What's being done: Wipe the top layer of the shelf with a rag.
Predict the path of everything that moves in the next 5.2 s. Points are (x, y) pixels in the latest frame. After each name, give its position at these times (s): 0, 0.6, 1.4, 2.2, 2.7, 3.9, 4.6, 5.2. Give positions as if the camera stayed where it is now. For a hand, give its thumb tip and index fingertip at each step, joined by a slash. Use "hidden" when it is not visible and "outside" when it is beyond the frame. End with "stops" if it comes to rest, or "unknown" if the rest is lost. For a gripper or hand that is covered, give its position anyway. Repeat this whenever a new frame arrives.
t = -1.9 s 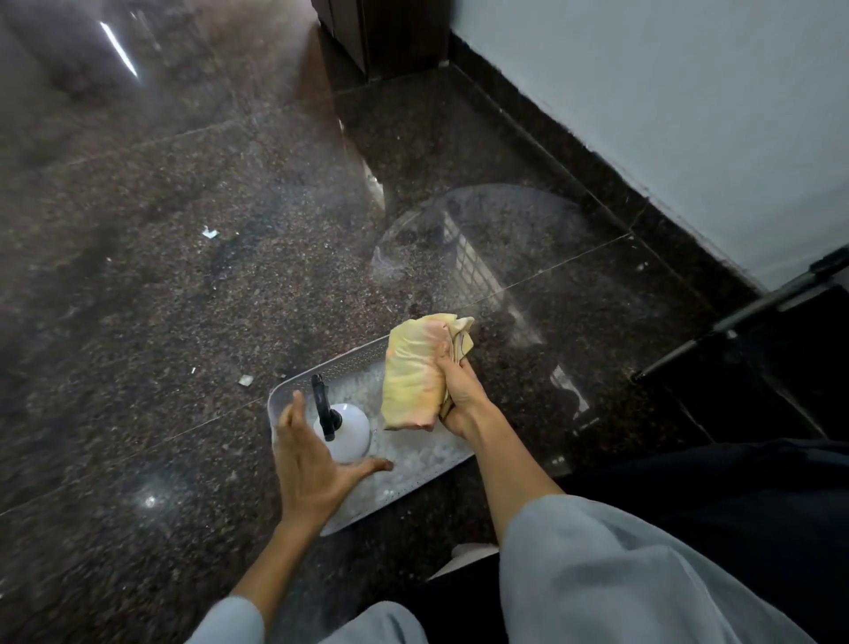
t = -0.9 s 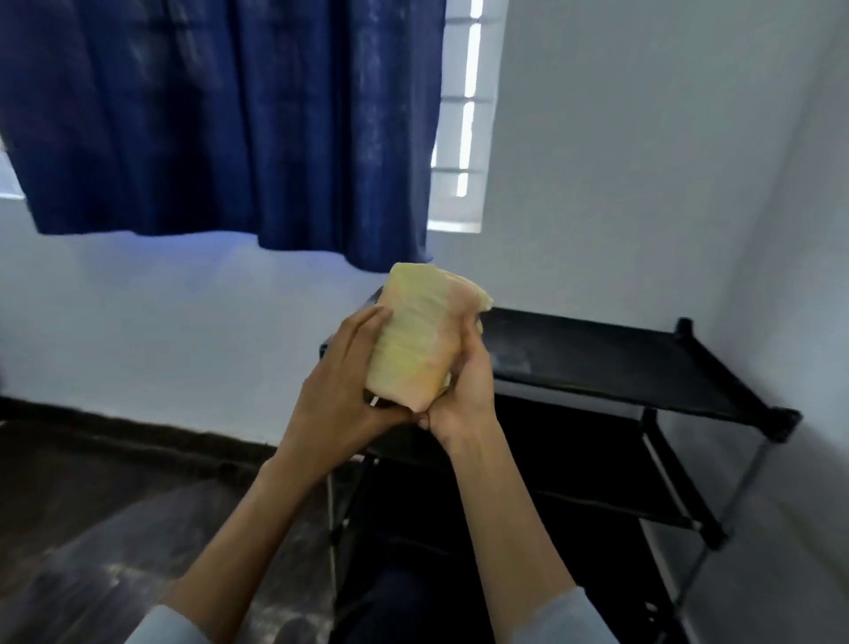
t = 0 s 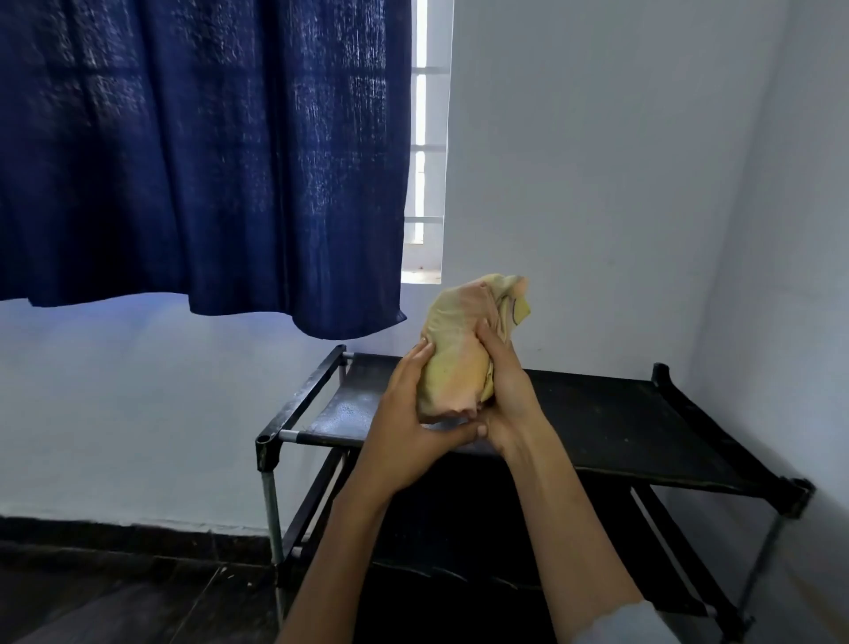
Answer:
yellow and pink rag: (464, 343) (382, 364) (346, 386) (339, 396) (353, 417) (336, 398) (365, 373) (352, 373)
left hand: (489, 429)/(439, 339) (397, 423)/(316, 381) (401, 427)/(306, 386) (393, 434)/(329, 395) (393, 434)/(312, 384) (397, 432)/(308, 393) (397, 419)/(321, 403) (397, 422)/(317, 396)
right hand: (471, 316)/(455, 325) (383, 362)/(364, 340) (356, 382)/(351, 364) (349, 395)/(346, 379) (372, 424)/(355, 416) (349, 402)/(338, 389) (379, 378)/(366, 360) (366, 375)/(349, 360)

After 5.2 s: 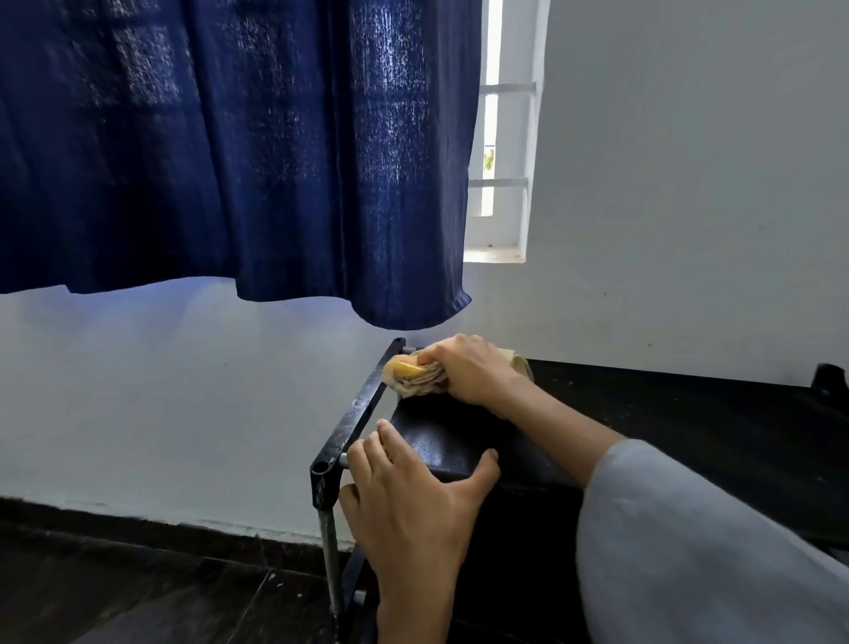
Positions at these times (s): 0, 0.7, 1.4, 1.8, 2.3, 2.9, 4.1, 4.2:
yellow and pink rag: (419, 374) (445, 359) (498, 397) (528, 445) (504, 442) (505, 441) (580, 444) (587, 438)
left hand: (497, 448)/(384, 408) (499, 448)/(434, 386) (509, 472)/(434, 401) (513, 468)/(436, 406) (513, 474)/(419, 393) (523, 473)/(430, 412) (588, 474)/(463, 374) (591, 475)/(465, 379)
right hand: (437, 378)/(414, 358) (458, 369)/(447, 350) (509, 413)/(494, 395) (560, 462)/(530, 453) (531, 459)/(502, 444) (522, 465)/(501, 442) (622, 463)/(571, 439) (621, 454)/(578, 430)

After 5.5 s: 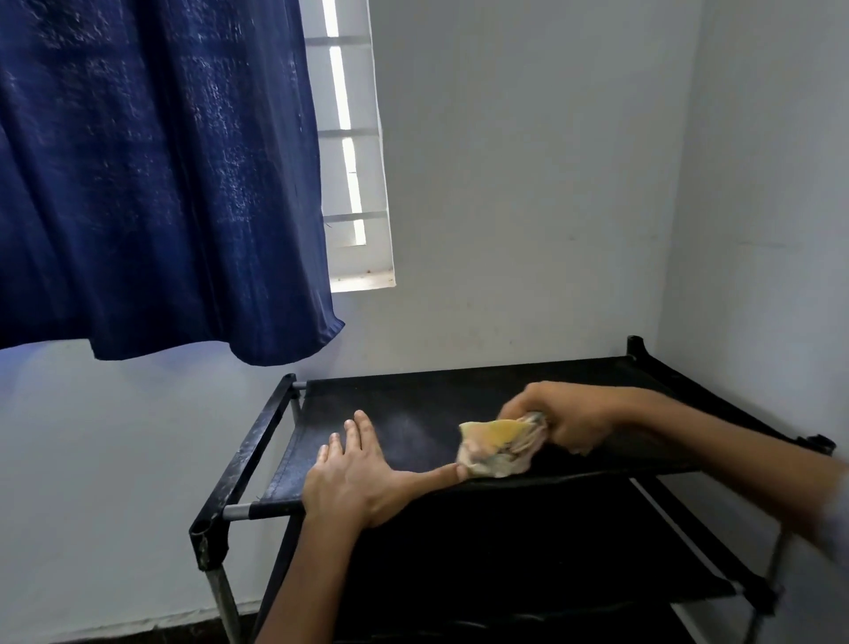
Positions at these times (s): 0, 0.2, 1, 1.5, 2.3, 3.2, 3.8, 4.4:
yellow and pink rag: (501, 446) (526, 427) (592, 400) (635, 429) (569, 388) (509, 408) (608, 406) (610, 390)
left hand: (458, 469)/(361, 406) (462, 470)/(365, 403) (466, 475)/(374, 408) (480, 477)/(383, 411) (582, 485)/(479, 409) (580, 482)/(473, 394) (631, 483)/(502, 396) (664, 465)/(542, 402)
right hand: (556, 428)/(507, 441) (559, 435)/(517, 422) (628, 421)/(589, 393) (669, 444)/(631, 432) (593, 398)/(573, 385) (533, 403)/(508, 397) (638, 419)/(610, 398) (638, 390)/(618, 382)

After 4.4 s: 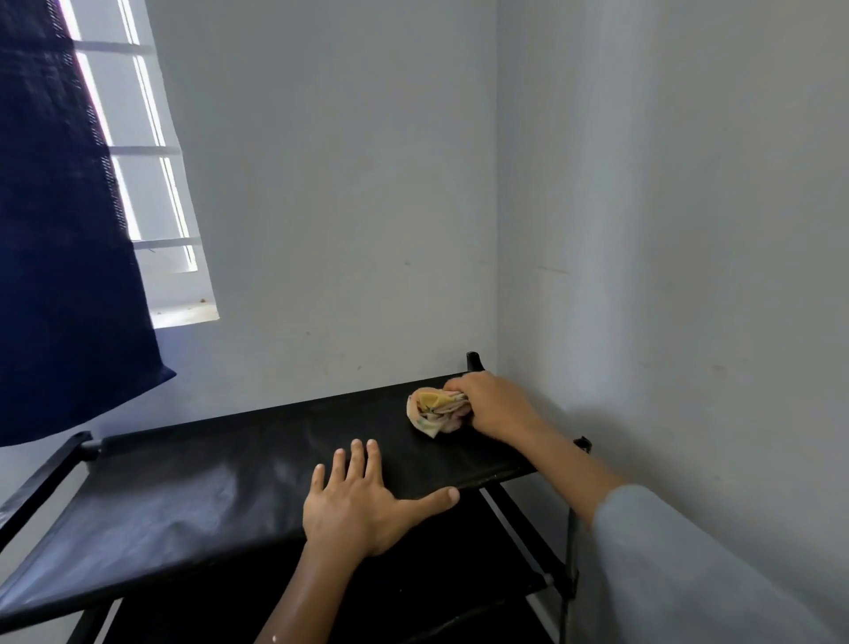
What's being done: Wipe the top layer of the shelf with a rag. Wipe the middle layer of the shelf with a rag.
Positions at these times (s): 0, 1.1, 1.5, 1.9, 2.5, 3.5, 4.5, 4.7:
yellow and pink rag: (439, 410) (470, 372) (452, 396) (496, 435) (440, 436) (420, 421) outside outside
left hand: (453, 488)/(367, 432) (457, 488)/(363, 425) (458, 489)/(363, 423) (457, 490)/(361, 429) (456, 493)/(359, 427) (429, 554)/(328, 438) outside outside
right hand: (463, 407)/(446, 402) (465, 367)/(485, 366) (465, 408)/(472, 389) (514, 417)/(518, 404) (461, 445)/(459, 436) (414, 454)/(412, 425) outside outside

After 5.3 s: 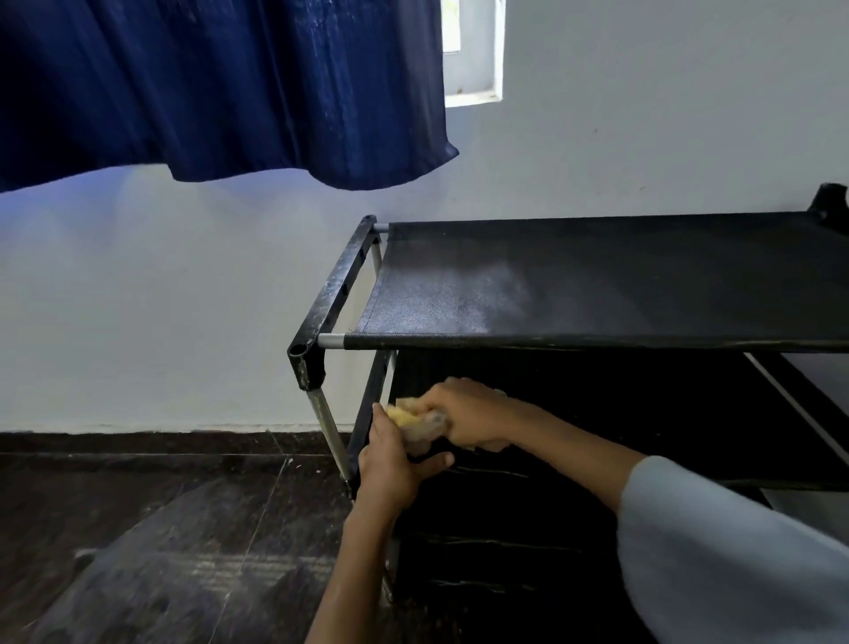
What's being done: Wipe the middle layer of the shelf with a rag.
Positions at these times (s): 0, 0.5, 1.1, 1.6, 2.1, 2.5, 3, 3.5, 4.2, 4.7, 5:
yellow and pink rag: (419, 424) (432, 398) (478, 441) (437, 371) (452, 431) (398, 374) (522, 363) (402, 389) (442, 381) (609, 436) (594, 423)
left hand: (468, 441)/(384, 413) (465, 468)/(367, 391) (463, 471)/(370, 393) (471, 471)/(376, 397) (480, 457)/(386, 410) (475, 461)/(406, 403) (473, 467)/(388, 406) (474, 457)/(374, 394) (461, 461)/(363, 392) (483, 477)/(377, 390) (574, 465)/(478, 383)
right hand: (453, 432)/(405, 422) (446, 396)/(431, 389) (487, 439)/(485, 446) (453, 359)/(462, 387) (460, 428)/(460, 431) (395, 359)/(400, 361) (524, 352)/(532, 361) (398, 380)/(398, 371) (454, 386)/(447, 374) (620, 445)/(599, 417) (611, 426)/(586, 402)

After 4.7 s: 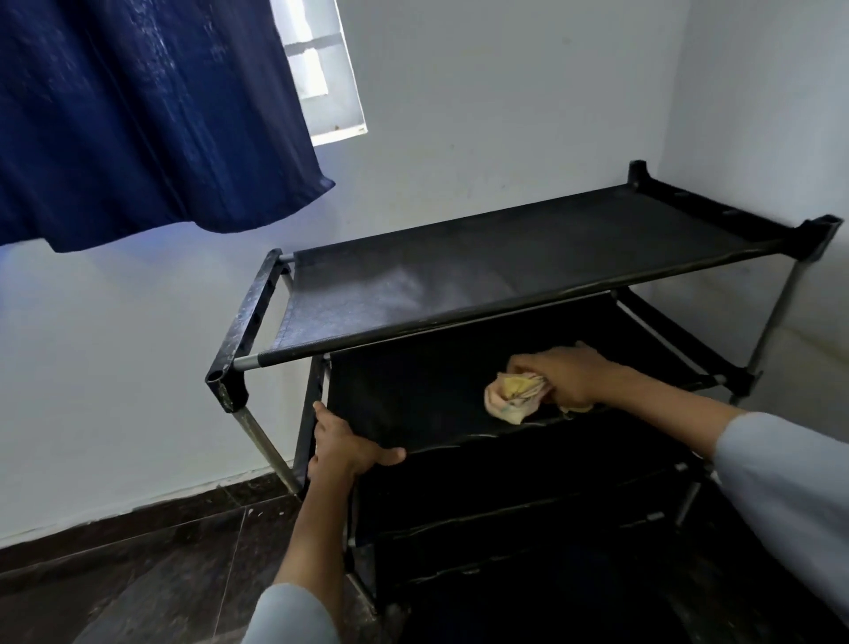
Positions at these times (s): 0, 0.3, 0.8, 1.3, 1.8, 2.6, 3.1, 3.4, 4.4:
yellow and pink rag: (519, 394) (506, 387) (435, 356) (510, 379) (450, 394) (478, 393) (555, 364) (587, 396) (569, 373)
left hand: (418, 457)/(312, 406) (493, 425)/(404, 378) (495, 427)/(403, 394) (497, 426)/(404, 394) (498, 428)/(404, 394) (499, 428)/(401, 395) (499, 428)/(404, 387) (536, 424)/(484, 378) (588, 395)/(485, 371)
right hand: (528, 399)/(508, 381) (518, 386)/(497, 372) (448, 351)/(460, 356) (518, 371)/(509, 366) (455, 384)/(451, 384) (482, 377)/(474, 379) (572, 369)/(556, 350) (599, 388)/(572, 382) (583, 366)/(567, 357)

